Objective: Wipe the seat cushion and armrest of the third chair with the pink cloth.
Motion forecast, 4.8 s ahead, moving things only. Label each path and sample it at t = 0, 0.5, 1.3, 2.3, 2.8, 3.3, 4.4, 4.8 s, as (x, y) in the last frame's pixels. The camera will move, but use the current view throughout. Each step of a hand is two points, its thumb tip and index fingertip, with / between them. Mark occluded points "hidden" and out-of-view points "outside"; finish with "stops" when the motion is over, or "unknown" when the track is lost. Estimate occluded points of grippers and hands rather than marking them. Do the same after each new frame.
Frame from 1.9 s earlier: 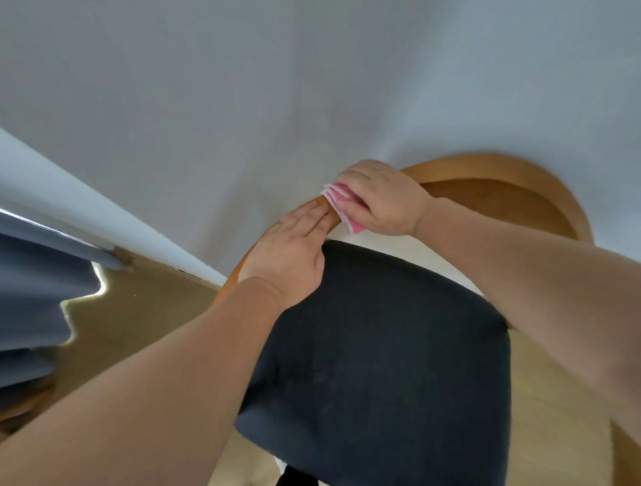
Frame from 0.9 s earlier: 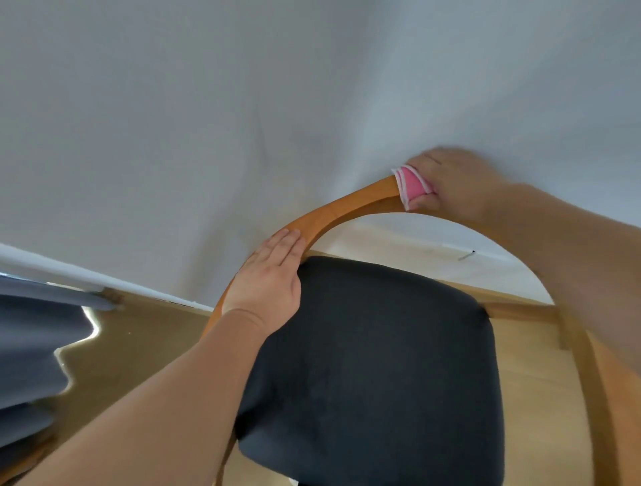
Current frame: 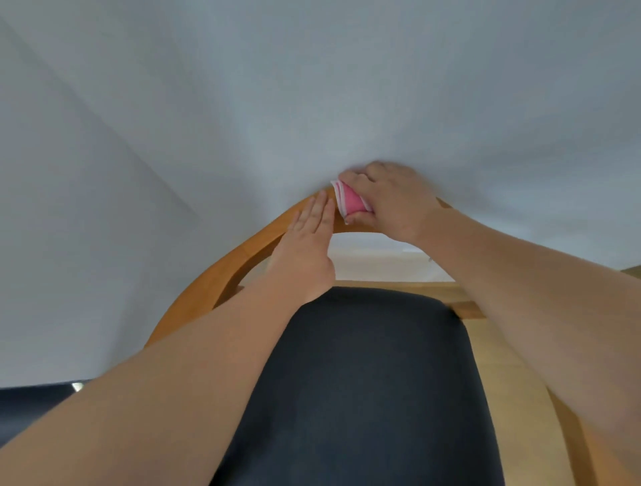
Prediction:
pink cloth with white trim: (352, 199) (372, 199) (452, 233) (523, 305) (558, 353) (566, 364) outside outside
left hand: (322, 249)/(329, 191) (319, 257)/(327, 194) (398, 248)/(423, 197) (407, 263)/(441, 205) (482, 314)/(536, 272) (505, 359)/(565, 322) (539, 479)/(618, 453) outside
right hand: (344, 216)/(343, 171) (363, 216)/(365, 168) (438, 251)/(455, 213) (515, 324)/(549, 282) (542, 363)/(596, 333) (559, 368)/(607, 342) outside outside

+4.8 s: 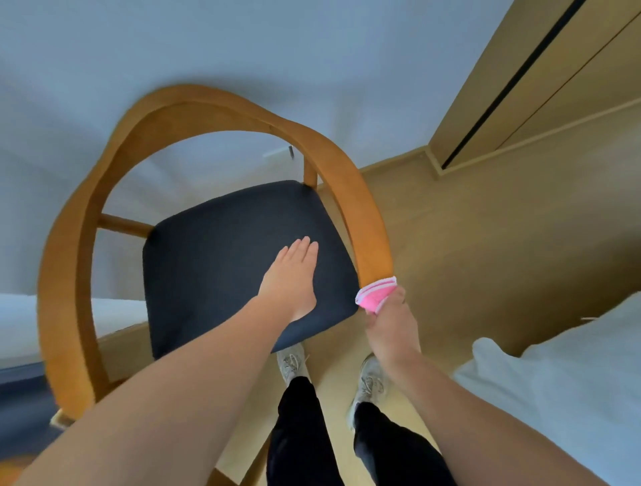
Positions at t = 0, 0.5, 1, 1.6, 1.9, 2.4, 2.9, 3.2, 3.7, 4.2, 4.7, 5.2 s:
pink cloth with white trim: (376, 296) (313, 275) (232, 215) (196, 153) (221, 134) (260, 139) (189, 142) (123, 164) (162, 143) (260, 131) (235, 165) outside
left hand: (300, 282)/(310, 236) (230, 314)/(227, 267) (193, 302)/(179, 261) (250, 273)/(232, 250) (265, 270)/(250, 253) (265, 271)/(252, 255) (246, 250)/(227, 238) (245, 250)/(227, 237) (246, 250)/(229, 237) (246, 251)/(230, 238) (190, 229)/(173, 208) outside
right hand: (376, 315)/(383, 298) (316, 286)/(305, 276) (254, 213)/(225, 203) (209, 147)/(200, 154) (239, 147)/(220, 139) (272, 172)/(256, 146) (212, 148)/(183, 145) (153, 164)/(115, 170) (190, 145)/(158, 148) (281, 147)/(256, 139) (260, 170)/(226, 175) outside

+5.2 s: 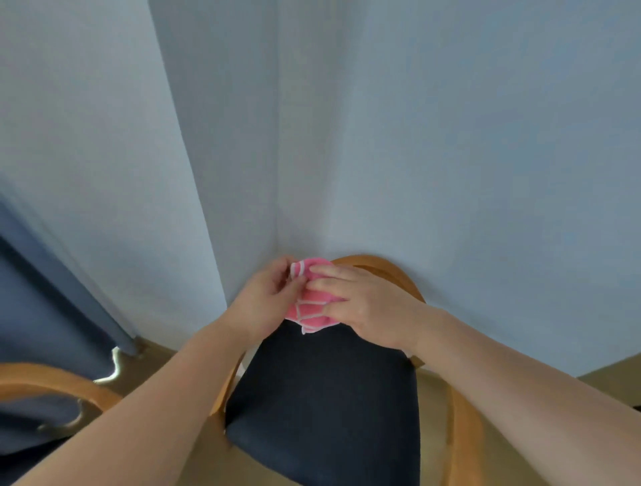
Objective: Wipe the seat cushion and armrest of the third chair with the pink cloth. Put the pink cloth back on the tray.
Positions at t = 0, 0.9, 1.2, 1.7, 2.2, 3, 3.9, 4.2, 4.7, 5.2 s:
pink cloth with white trim: (311, 296) (20, 459) hidden hidden hidden hidden hidden hidden hidden hidden
left hand: (305, 270)/(309, 278) outside unknown
right hand: (324, 310)/(305, 301) (36, 415)/(18, 396) unknown

